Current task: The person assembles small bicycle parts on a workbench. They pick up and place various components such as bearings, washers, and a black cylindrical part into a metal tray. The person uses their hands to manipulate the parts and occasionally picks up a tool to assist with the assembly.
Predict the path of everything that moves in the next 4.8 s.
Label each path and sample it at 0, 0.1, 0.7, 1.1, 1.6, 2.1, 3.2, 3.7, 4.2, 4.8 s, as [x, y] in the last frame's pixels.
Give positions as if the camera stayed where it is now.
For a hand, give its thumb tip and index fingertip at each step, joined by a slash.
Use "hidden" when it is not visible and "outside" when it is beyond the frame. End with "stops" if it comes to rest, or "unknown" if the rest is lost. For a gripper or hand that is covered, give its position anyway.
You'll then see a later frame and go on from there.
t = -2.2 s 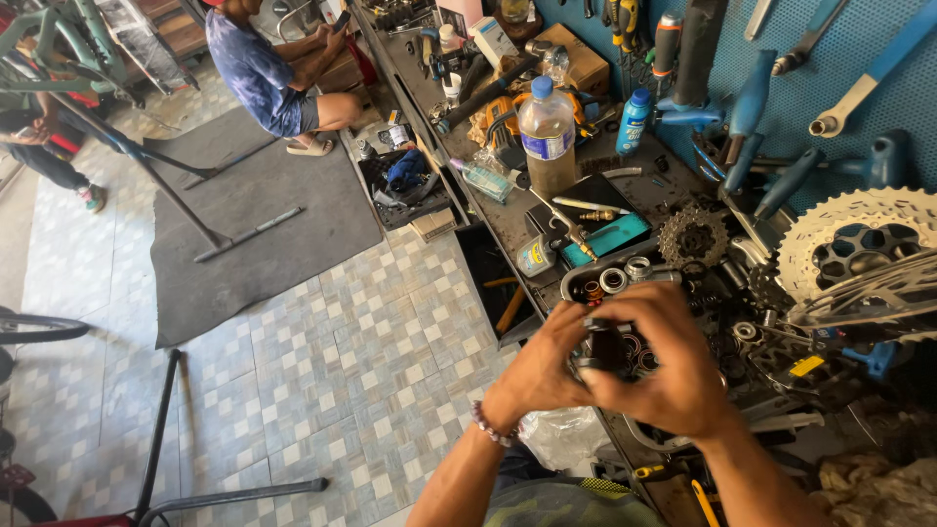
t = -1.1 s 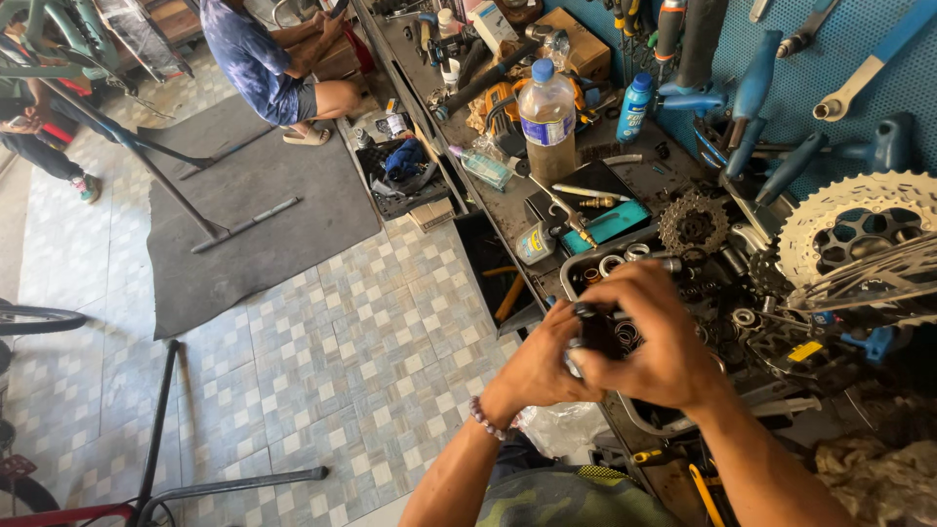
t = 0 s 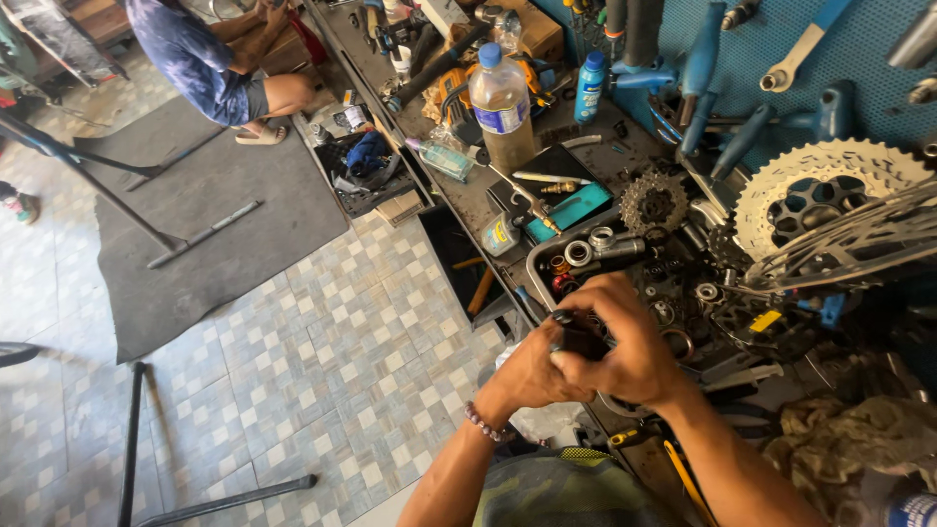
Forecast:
black suspension link with bearings: [577, 338] [576, 335] [574, 315] [553, 319] [561, 340] [565, 336] [581, 317] [569, 317] [572, 324] [579, 324]
small metal washer: hidden hidden hidden hidden hidden [668, 296] [637, 327] [630, 326] [619, 325] [621, 327]
left hand: [593, 397]/[584, 332] [573, 384]/[575, 329] [548, 314]/[555, 277] [549, 323]/[559, 298] [553, 341]/[566, 312] [556, 335]/[572, 308] [616, 325]/[616, 323] [611, 329]/[611, 324] [610, 333]/[612, 330] [613, 337]/[608, 339]
right hand: [562, 355]/[570, 311] [569, 354]/[577, 309] [584, 358]/[601, 319] [611, 352]/[615, 326] [664, 304]/[670, 298] [669, 303]/[666, 289] [645, 339]/[639, 335] [645, 338]/[640, 327] [633, 340]/[633, 332] [637, 337]/[626, 332]

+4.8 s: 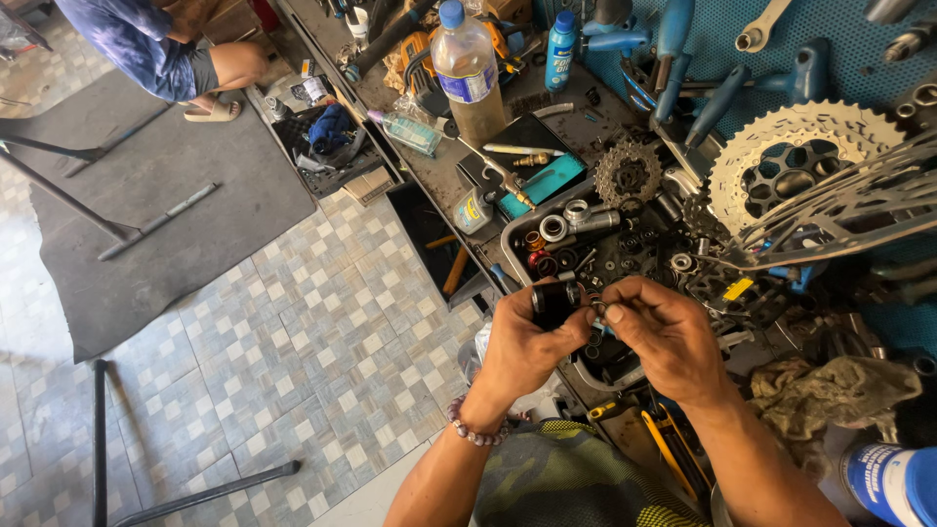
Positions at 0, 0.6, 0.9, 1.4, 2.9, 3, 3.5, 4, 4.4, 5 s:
black suspension link with bearings: [555, 306] [549, 299] [550, 300] [553, 306] [563, 310] [566, 311] [574, 315] [589, 317] [596, 326] [582, 312]
small metal washer: [597, 306] [597, 301] [597, 299] [595, 305] [612, 278] [610, 279] [596, 293] hidden hidden hidden
left hand: [590, 318]/[584, 320] [587, 309]/[588, 307] [590, 306]/[589, 307] [585, 312]/[577, 305] [580, 316]/[587, 285] [578, 320]/[576, 267] [579, 340]/[573, 258] [585, 356]/[578, 265] [592, 369]/[586, 276] [594, 335]/[593, 269]
right hand: [614, 316]/[603, 311] [623, 307]/[617, 293] [607, 309]/[610, 307] [605, 316]/[614, 314] [618, 292]/[624, 272] [616, 293]/[622, 273] [602, 302]/[611, 288] [594, 303]/[608, 276] [605, 307]/[612, 292] [606, 314]/[603, 282]

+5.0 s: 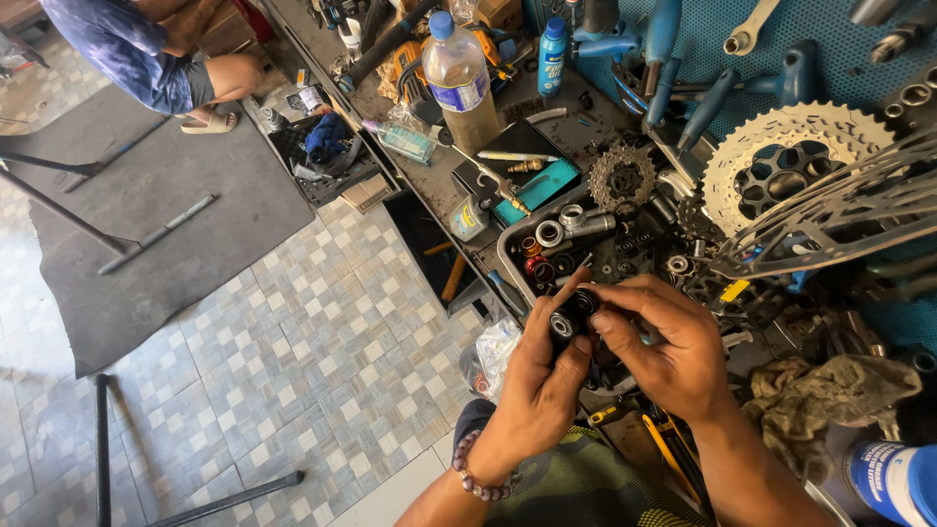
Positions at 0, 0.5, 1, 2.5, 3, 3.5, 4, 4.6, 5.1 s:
black suspension link with bearings: [572, 318] [581, 330] [570, 336] [551, 330] [540, 340] [554, 335] [557, 325] stops
small metal washer: hidden hidden hidden hidden hidden [625, 272] [636, 259] [644, 256] [637, 250]
left hand: [585, 340]/[581, 274] [579, 364]/[578, 274] [572, 368]/[569, 273] [551, 312]/[566, 282] [537, 311]/[552, 294] [583, 338]/[557, 270] [585, 338]/[563, 292] [590, 346]/[579, 299] [594, 335]/[569, 312]
right hand: [597, 319]/[593, 287] [592, 329]/[609, 317] [586, 334]/[599, 313] [654, 270]/[644, 259] [641, 271]/[645, 260] [626, 276]/[635, 269] [641, 265]/[638, 262] [647, 265]/[647, 256] [641, 259]/[637, 247]

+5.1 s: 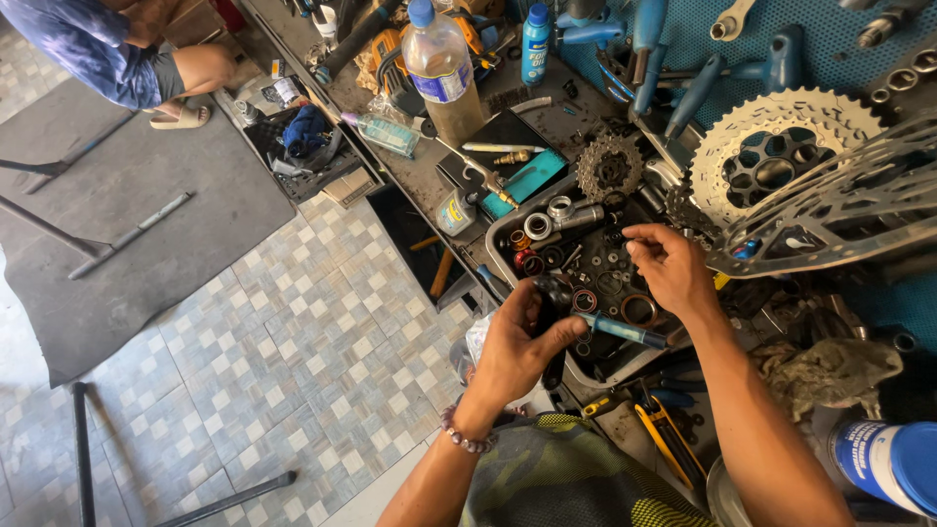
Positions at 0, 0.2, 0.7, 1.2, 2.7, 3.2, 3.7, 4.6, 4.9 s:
black suspension link with bearings: [550, 319] [543, 319] [538, 308] [536, 303] [595, 261] [598, 270] [608, 278] [608, 296] [632, 303]
left hand: [585, 327]/[559, 304] [551, 299]/[544, 283] [532, 286]/[520, 280] [553, 320]/[547, 275] [560, 315]/[621, 292] [558, 320]/[626, 292] [563, 339]/[631, 307] [571, 345]/[633, 318] [587, 355]/[639, 340]
right hand: [630, 247]/[626, 236] [624, 246]/[618, 240] [623, 250]/[615, 244] [630, 265]/[625, 242] [594, 351]/[599, 329] [599, 346]/[596, 342] [601, 349]/[616, 338] [589, 365]/[605, 363] [600, 381]/[609, 383]

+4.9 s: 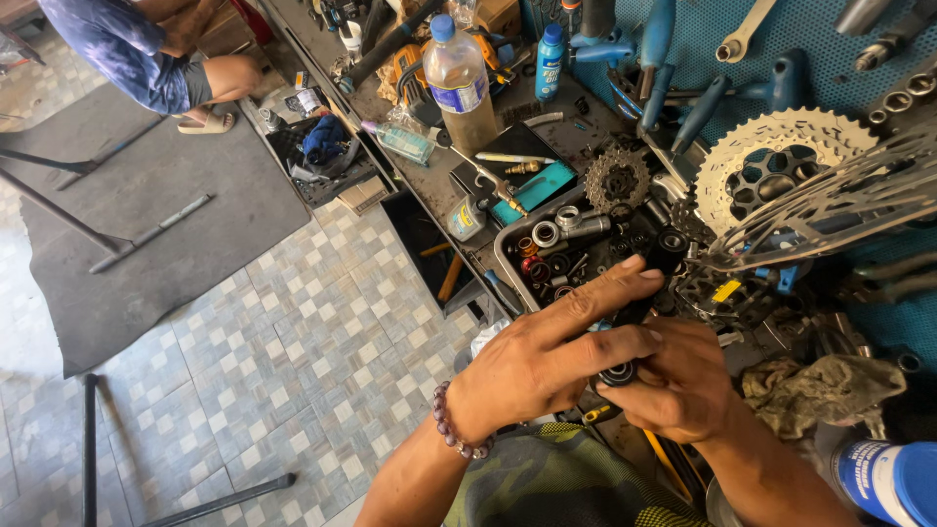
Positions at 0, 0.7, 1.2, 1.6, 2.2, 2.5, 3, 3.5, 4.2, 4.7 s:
black suspension link with bearings: [638, 305] [625, 305] [609, 296] [607, 295] [610, 302] [601, 291] [581, 295] [587, 302] [545, 298] [537, 326]
left hand: [594, 354]/[644, 337] [587, 357]/[634, 336] [572, 339]/[621, 320] [570, 339]/[616, 319] [573, 350]/[619, 328] [601, 356]/[602, 342] [592, 355]/[580, 346] [582, 356]/[571, 357] [578, 353]/[542, 271] [541, 313]/[550, 296]
right hand: [606, 381]/[615, 381] [605, 386]/[634, 366] [601, 340]/[615, 349] [587, 362]/[610, 348] [601, 352]/[604, 362] [596, 374]/[634, 371] [614, 322]/[639, 286] [621, 297]/[600, 271] [547, 327]/[564, 296] [634, 259]/[634, 243]

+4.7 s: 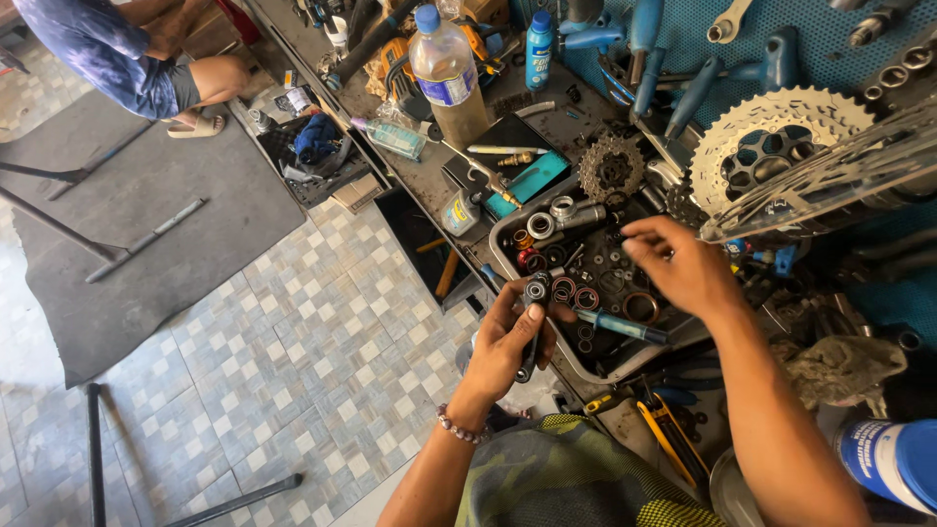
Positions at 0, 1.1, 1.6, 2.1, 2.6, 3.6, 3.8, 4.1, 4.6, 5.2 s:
black suspension link with bearings: [533, 319] [531, 306] [514, 301] [512, 317] [516, 325] [509, 311] stops
left hand: [536, 306]/[545, 288] [567, 299]/[551, 291] [562, 302]/[536, 287] [566, 309]/[536, 295] [569, 312]/[536, 299] [562, 307]/[528, 294] [566, 312]/[532, 294] [568, 312]/[533, 294] [568, 313]/[534, 291] [559, 303]/[527, 285]
right hand: [629, 248]/[629, 232] [597, 308]/[599, 299] [590, 320]/[589, 305] [583, 314]/[590, 304] [586, 312]/[592, 300] [583, 310]/[588, 298] [585, 309]/[590, 302] [584, 314]/[590, 305] [589, 321]/[595, 309] [608, 292]/[596, 291]

